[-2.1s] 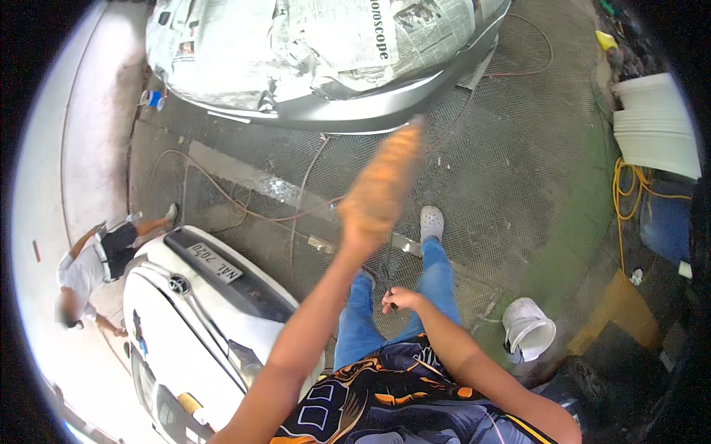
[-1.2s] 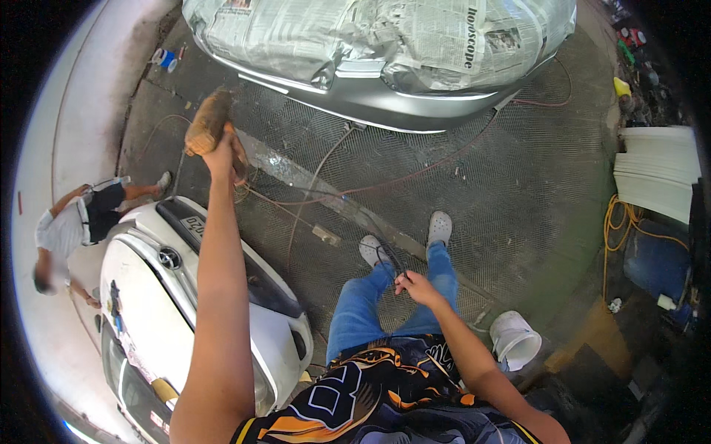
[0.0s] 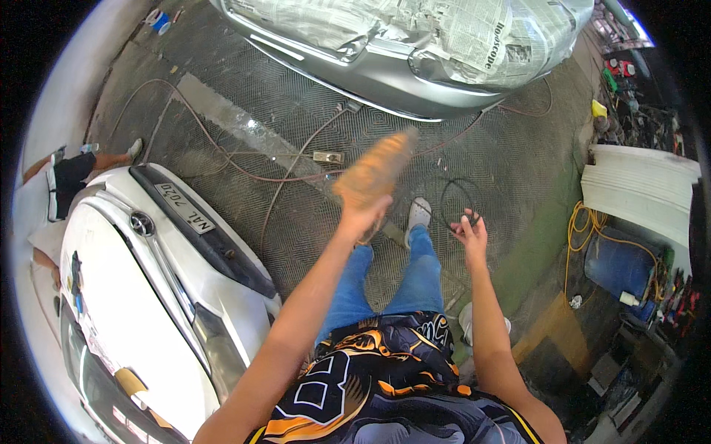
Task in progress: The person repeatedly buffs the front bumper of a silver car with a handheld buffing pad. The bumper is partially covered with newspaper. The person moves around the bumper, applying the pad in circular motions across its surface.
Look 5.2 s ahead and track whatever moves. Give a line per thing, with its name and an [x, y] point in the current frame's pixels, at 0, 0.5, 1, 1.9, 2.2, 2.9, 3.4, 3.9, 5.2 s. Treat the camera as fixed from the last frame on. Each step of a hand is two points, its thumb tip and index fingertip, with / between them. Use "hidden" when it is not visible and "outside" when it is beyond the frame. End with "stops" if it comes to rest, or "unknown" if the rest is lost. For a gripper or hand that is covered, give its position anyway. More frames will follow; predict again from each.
orange heat gun: [374, 172] [317, 134] [562, 140] [422, 117] [442, 172] [566, 130] [505, 139] [567, 140] [444, 190]
black power cord: [458, 200] [437, 229] [455, 228] [449, 225] [471, 215] [499, 188] [477, 190] [473, 199] [471, 214]
left hand: [385, 197]/[381, 194] [344, 148]/[336, 148] [567, 160]/[562, 156] [433, 134]/[431, 137] [455, 189]/[453, 190] [565, 148]/[563, 150] [506, 153]/[503, 143] [562, 152]/[559, 153] [450, 189]/[453, 194]
right hand: [466, 219]/[464, 215] [446, 243]/[446, 239] [449, 240]/[440, 242] [461, 233]/[455, 238] [486, 226]/[483, 223] [485, 227]/[480, 230] [476, 227]/[470, 232] [475, 227]/[469, 231] [476, 235]/[472, 242]

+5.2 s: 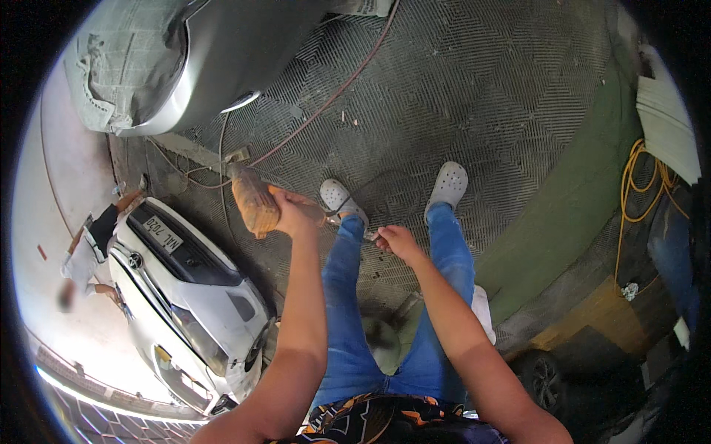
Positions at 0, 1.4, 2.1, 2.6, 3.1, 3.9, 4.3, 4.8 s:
orange heat gun: [256, 202] [192, 270] [282, 78] [180, 174] [358, 50] [261, 236] [164, 252] [134, 236]
black power cord: [372, 194] [387, 167] [446, 144] [424, 163] [424, 108] [353, 226] [331, 262] [337, 219]
left hand: [279, 190]/[284, 195] [222, 248]/[231, 253] [391, 109]/[382, 140] [249, 156]/[238, 163] [387, 75]/[361, 57] [274, 260]/[274, 253] [177, 264]/[180, 270] [142, 234]/[144, 236]
right hand: [380, 229]/[376, 239] [398, 209]/[406, 213] [437, 266]/[466, 251] [440, 265]/[466, 251] [433, 289]/[460, 277] [349, 280]/[329, 243] [340, 255]/[351, 245] [373, 250]/[380, 243]

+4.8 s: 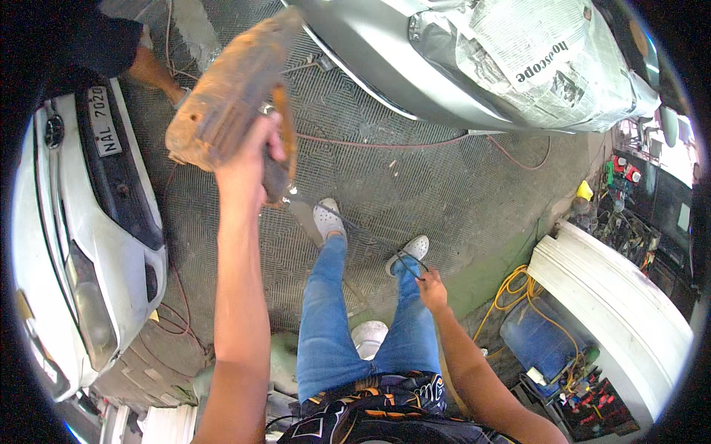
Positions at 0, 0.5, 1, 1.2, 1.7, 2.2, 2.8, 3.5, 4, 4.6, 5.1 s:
orange heat gun: [235, 100] [368, 195] [390, 199] [474, 203] [489, 252] [517, 227] [328, 147] [281, 110] [216, 102] [179, 36] [164, 2]
black power cord: [383, 244] [435, 260] [439, 260] [452, 268] [457, 261] [462, 262] [436, 246] [410, 173] [299, 157] [251, 93] [226, 118]
left hand: [275, 121]/[271, 126] [379, 213]/[374, 219] [409, 211]/[400, 209] [484, 220]/[478, 216] [493, 254]/[491, 255] [525, 256]/[522, 257] [365, 169]/[360, 181] [295, 127]/[282, 113] [223, 122]/[219, 109] [182, 52]/[181, 29] [169, 10]/[169, 12]
right hand: [418, 279]/[422, 275] [428, 300]/[434, 295] [435, 293]/[440, 284] [448, 287]/[450, 281] [460, 276]/[458, 274] [461, 268]/[460, 266] [449, 257]/[452, 253] [421, 215]/[431, 221] [304, 181]/[324, 179] [235, 126]/[253, 131] [196, 154]/[211, 164]

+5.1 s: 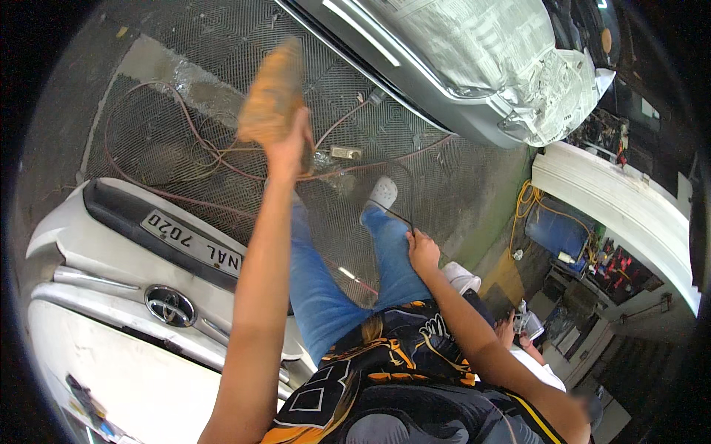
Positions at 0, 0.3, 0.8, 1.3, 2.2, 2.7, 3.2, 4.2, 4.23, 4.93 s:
orange heat gun: [274, 98] [383, 168] [202, 113] [267, 116] hidden hidden hidden [334, 67] [366, 84] [503, 154]
black power cord: [407, 200] [405, 207] [395, 192] [426, 195] [475, 85] hidden [211, 95] [236, 261] [239, 266] [239, 252]
left hand: [306, 113]/[301, 114] [386, 187]/[378, 165] [238, 128]/[235, 130] [290, 153]/[284, 147] outside unknown
right hand: [407, 234]/[413, 233] [406, 238]/[410, 236] [426, 205]/[422, 200] [451, 234]/[459, 236] [478, 119]/[487, 133] unknown

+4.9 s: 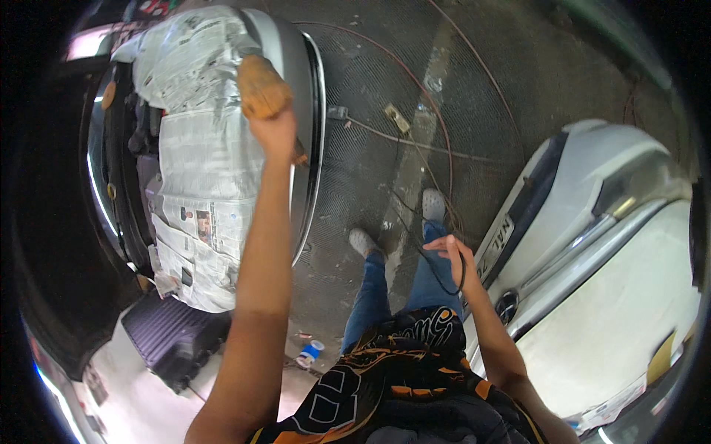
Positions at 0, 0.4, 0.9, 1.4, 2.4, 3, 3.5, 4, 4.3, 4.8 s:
orange heat gun: [264, 91] [337, 192] [334, 152] [343, 154] [345, 144] [307, 250] [304, 239] [297, 323] [278, 336] [266, 358]
black power cord: [439, 272] [427, 246] [427, 231] [431, 237] [425, 214] [450, 241] [468, 264] [439, 222] [388, 245] [383, 257]
left hand: [287, 104]/[276, 101] [344, 201]/[341, 194] [351, 157]/[346, 158] [359, 159]/[354, 158] [361, 161]/[348, 155] [322, 244]/[315, 243] [323, 237]/[316, 238] [303, 318]/[302, 319] [278, 328]/[281, 328] [268, 351]/[272, 351]
right hand: [452, 237]/[434, 245] [465, 258]/[437, 262] [461, 257]/[432, 260] [455, 266]/[446, 269] [453, 266]/[451, 274] [450, 255]/[462, 262] [447, 253]/[464, 255] [444, 224]/[446, 219] [415, 202]/[421, 210] [385, 231]/[391, 240]

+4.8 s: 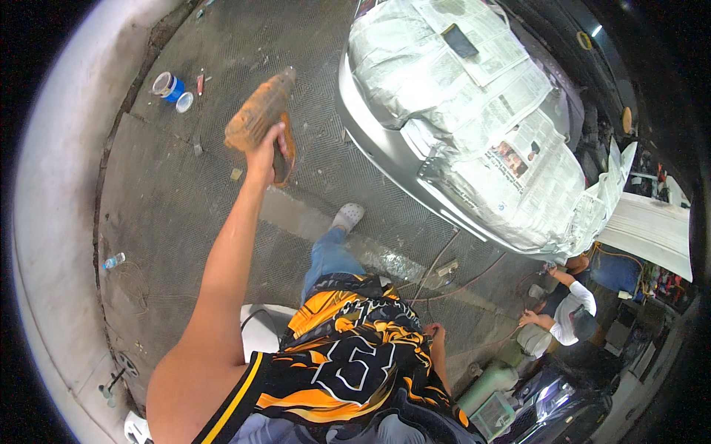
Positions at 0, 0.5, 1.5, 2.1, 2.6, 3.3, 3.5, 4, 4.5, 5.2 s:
orange heat gun: [262, 117] [332, 194] [448, 241] [445, 264] [433, 249] [424, 254] [453, 266] [464, 273] [289, 203] [275, 183]
black power cord: [400, 302] [382, 270] [393, 298] [387, 316] [388, 325] [381, 318] [388, 318] [438, 339] [477, 342] [425, 269]
left hand: [284, 131]/[281, 137] [334, 208]/[332, 205] [437, 250]/[444, 243] [438, 270]/[447, 262] [428, 260]/[431, 248] [422, 258]/[430, 254] [443, 276]/[446, 272] [458, 288]/[456, 281] [310, 216]/[303, 218] [293, 208]/[291, 208]
right hand: [436, 322]/[433, 329] [438, 320]/[430, 326] [384, 319]/[386, 317] [375, 323]/[369, 329] [387, 331]/[377, 334] [377, 328]/[369, 330] [381, 329]/[374, 334] [423, 346]/[416, 353] [473, 366]/[460, 374] [429, 299]/[424, 315]

